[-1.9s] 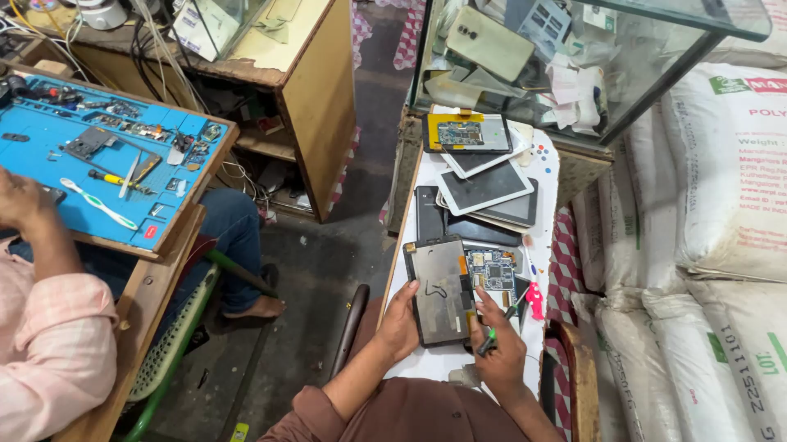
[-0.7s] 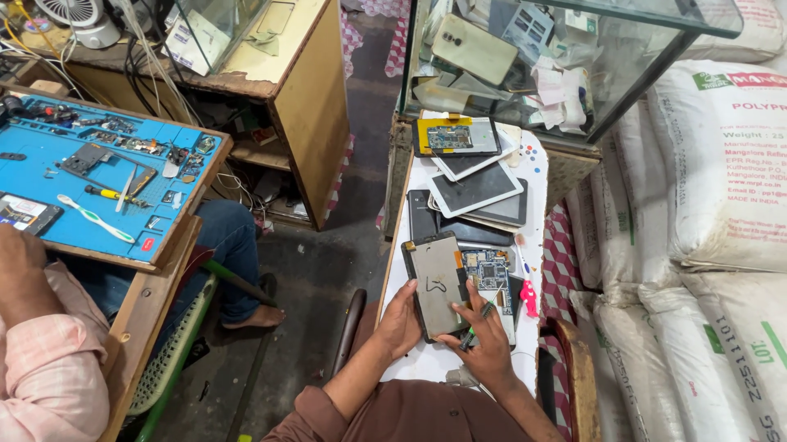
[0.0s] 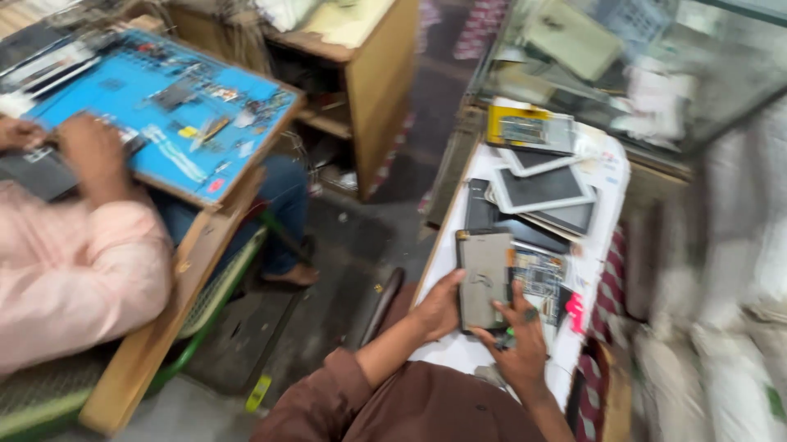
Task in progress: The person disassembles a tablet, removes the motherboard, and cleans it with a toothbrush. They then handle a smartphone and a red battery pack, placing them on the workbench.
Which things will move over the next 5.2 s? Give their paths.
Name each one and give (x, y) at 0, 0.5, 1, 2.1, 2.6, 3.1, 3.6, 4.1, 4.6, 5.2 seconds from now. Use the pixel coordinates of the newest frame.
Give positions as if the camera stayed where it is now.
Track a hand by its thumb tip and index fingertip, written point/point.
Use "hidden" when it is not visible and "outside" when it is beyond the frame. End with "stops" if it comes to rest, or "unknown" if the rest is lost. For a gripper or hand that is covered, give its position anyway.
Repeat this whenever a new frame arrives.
green and black screwdriver: (516, 328) (531, 318) (532, 319) (529, 330) (517, 329) (522, 331) (534, 337) (530, 336) (530, 333) (534, 327)
left hand: (463, 269)/(489, 270) (474, 268)/(494, 263) (476, 272)/(496, 270) (487, 288)/(499, 270) (468, 287)/(481, 269) (461, 281)/(480, 273) (461, 282)/(477, 274) (459, 282)/(475, 275) (455, 273)/(478, 276) (459, 274)/(467, 261)
right hand: (475, 332)/(497, 301) (485, 331)/(506, 301) (488, 333)/(508, 302) (485, 340)/(503, 310) (470, 340)/(495, 306) (476, 344)/(506, 305) (504, 326)/(511, 313) (499, 328)/(507, 316) (504, 324)/(507, 312) (514, 316)/(513, 305)

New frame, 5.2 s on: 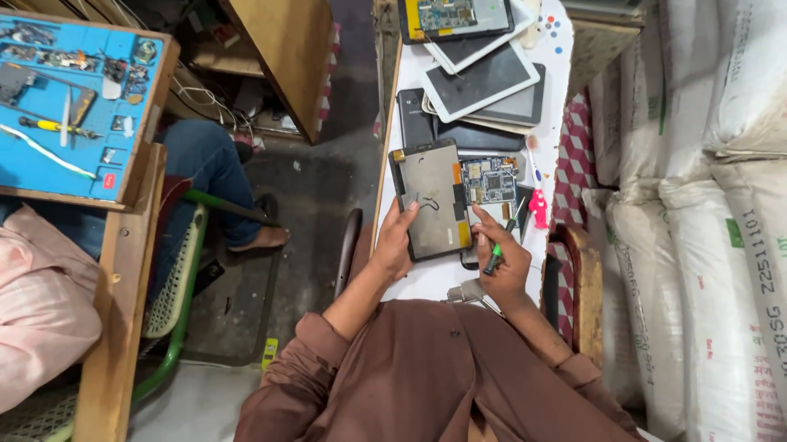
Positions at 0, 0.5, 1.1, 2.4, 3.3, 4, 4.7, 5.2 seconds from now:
grey-backed tablet display panel: (432, 200) (420, 203) (416, 219) (421, 238) stops
tablet chassis with blue motherboard: (491, 203) (491, 203) (491, 203) (501, 211) (476, 240) (453, 229) (450, 229) (448, 223)
pink and blue toothbrush: (536, 187) (536, 187) (536, 187) (541, 222) (544, 220) (458, 229) (472, 202) (470, 205)
green and black screwdriver: (503, 241) (538, 253) (571, 220) (560, 243) (573, 240) (492, 240) (504, 223) (503, 223)
left hand: (416, 204)/(424, 186) (406, 211)/(411, 195) (417, 223)/(390, 193) (476, 236)/(472, 171) (444, 228)/(445, 208) (429, 212)/(439, 191) (430, 215)/(439, 192) (425, 210)/(436, 186)
right hand: (480, 235)/(478, 224) (511, 241)/(512, 230) (534, 218)/(545, 204) (533, 243)/(532, 229) (539, 234)/(546, 214) (468, 240)/(469, 222) (469, 225)/(469, 209) (466, 230)/(467, 213)

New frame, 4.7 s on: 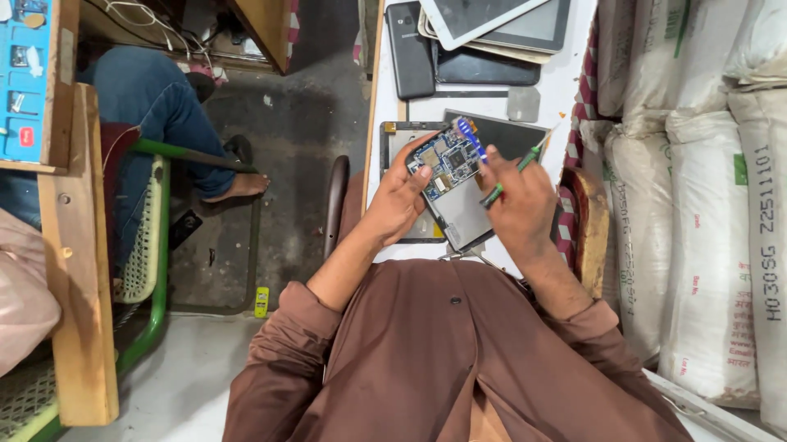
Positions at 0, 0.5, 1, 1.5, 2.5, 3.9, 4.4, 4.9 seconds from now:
tablet chassis with blue motherboard: (454, 183) (452, 177) (457, 182) (455, 174) (457, 176) (462, 160) stops
pink and blue toothbrush: (480, 150) (477, 154) (456, 191) (462, 195) (491, 185) (487, 173) (475, 173) (492, 160)
green and black screwdriver: (515, 173) (514, 172) (493, 202) (498, 205) (527, 200) (525, 186) (514, 184) (533, 180)
left hand: (429, 166)/(438, 137) (424, 161)/(434, 130) (420, 161)/(433, 131) (408, 158)/(430, 143) (414, 163)/(434, 149) (399, 159)/(430, 140) stops
right hand: (474, 176)/(476, 158) (470, 182)/(472, 163) (467, 205)/(470, 189) (475, 209)/(477, 203) (486, 209)/(491, 195) (488, 192)/(488, 179) (485, 184)/(490, 172) (490, 181)/(497, 162)

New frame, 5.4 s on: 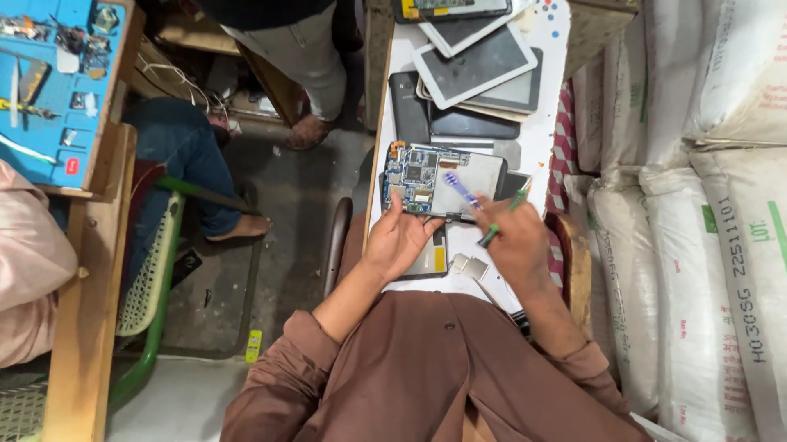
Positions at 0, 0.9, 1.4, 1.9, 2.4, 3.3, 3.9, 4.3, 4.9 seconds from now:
pink and blue toothbrush: (471, 199) (467, 176) (463, 193) (457, 203) (472, 191) (473, 184) (468, 181) (436, 201) (466, 188)
green and black screwdriver: (507, 210) (501, 193) (501, 207) (491, 214) (505, 212) (507, 205) (502, 201) (468, 211) (503, 203)
left hand: (394, 191)/(426, 175) (400, 194)/(425, 181) (399, 194)/(426, 183) (416, 212)/(415, 178) (400, 197)/(422, 188) (403, 200)/(421, 172) (402, 197)/(422, 167) stops
right hand: (477, 214)/(480, 198) (462, 196)/(467, 181) (462, 209)/(469, 202) (457, 215)/(461, 198) (471, 209)/(476, 191) (468, 203)/(474, 186) (464, 202)/(466, 189) (441, 216)/(443, 198) (465, 208)/(468, 198)

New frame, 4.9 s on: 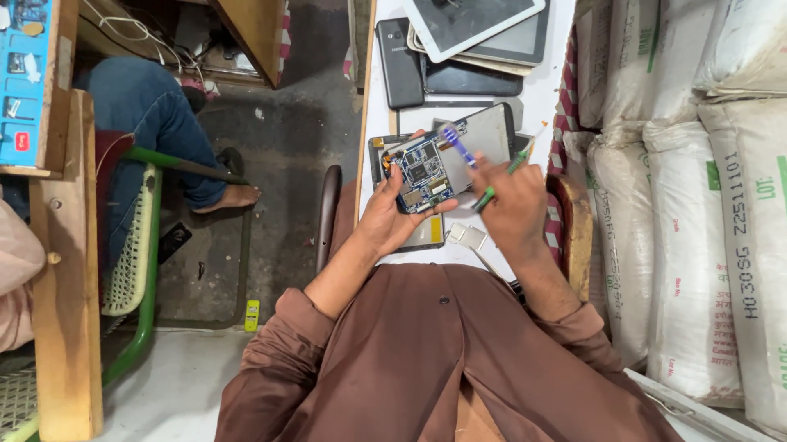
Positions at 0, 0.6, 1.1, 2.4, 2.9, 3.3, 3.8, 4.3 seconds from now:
pink and blue toothbrush: (467, 157) (453, 177) (477, 159) (488, 150) (448, 186) (457, 174) (467, 167) (474, 163)
green and black screwdriver: (507, 173) (492, 185) (517, 180) (524, 171) (484, 199) (496, 183) (505, 182) (513, 178)
left hand: (393, 164)/(420, 135) (409, 173)/(422, 137) (399, 168)/(425, 138) stops
right hand: (465, 179)/(469, 168) (457, 190)/(464, 173) (473, 180)/(481, 167) (477, 176)/(484, 157) (458, 202)/(465, 177) (464, 189)/(468, 167) (467, 182)/(474, 162) (466, 185)/(474, 169)

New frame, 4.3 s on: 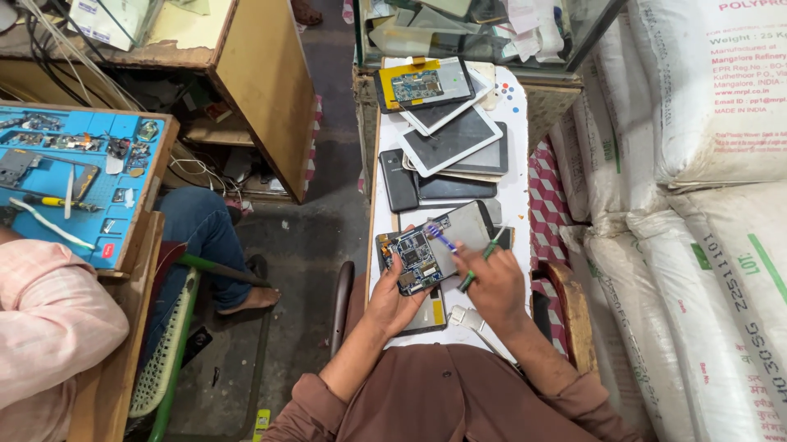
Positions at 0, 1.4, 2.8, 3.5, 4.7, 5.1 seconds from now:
pink and blue toothbrush: (451, 247) (441, 251) (435, 258) (455, 246) (430, 266) (429, 263)
green and black screwdriver: (484, 257) (474, 260) (469, 265) (488, 252) (463, 272) (462, 271)
right hand: (447, 265)/(452, 251) (445, 264)/(449, 249) (435, 278)/(437, 258) (448, 265)/(452, 247) (437, 275)/(440, 259) (438, 276)/(440, 259)

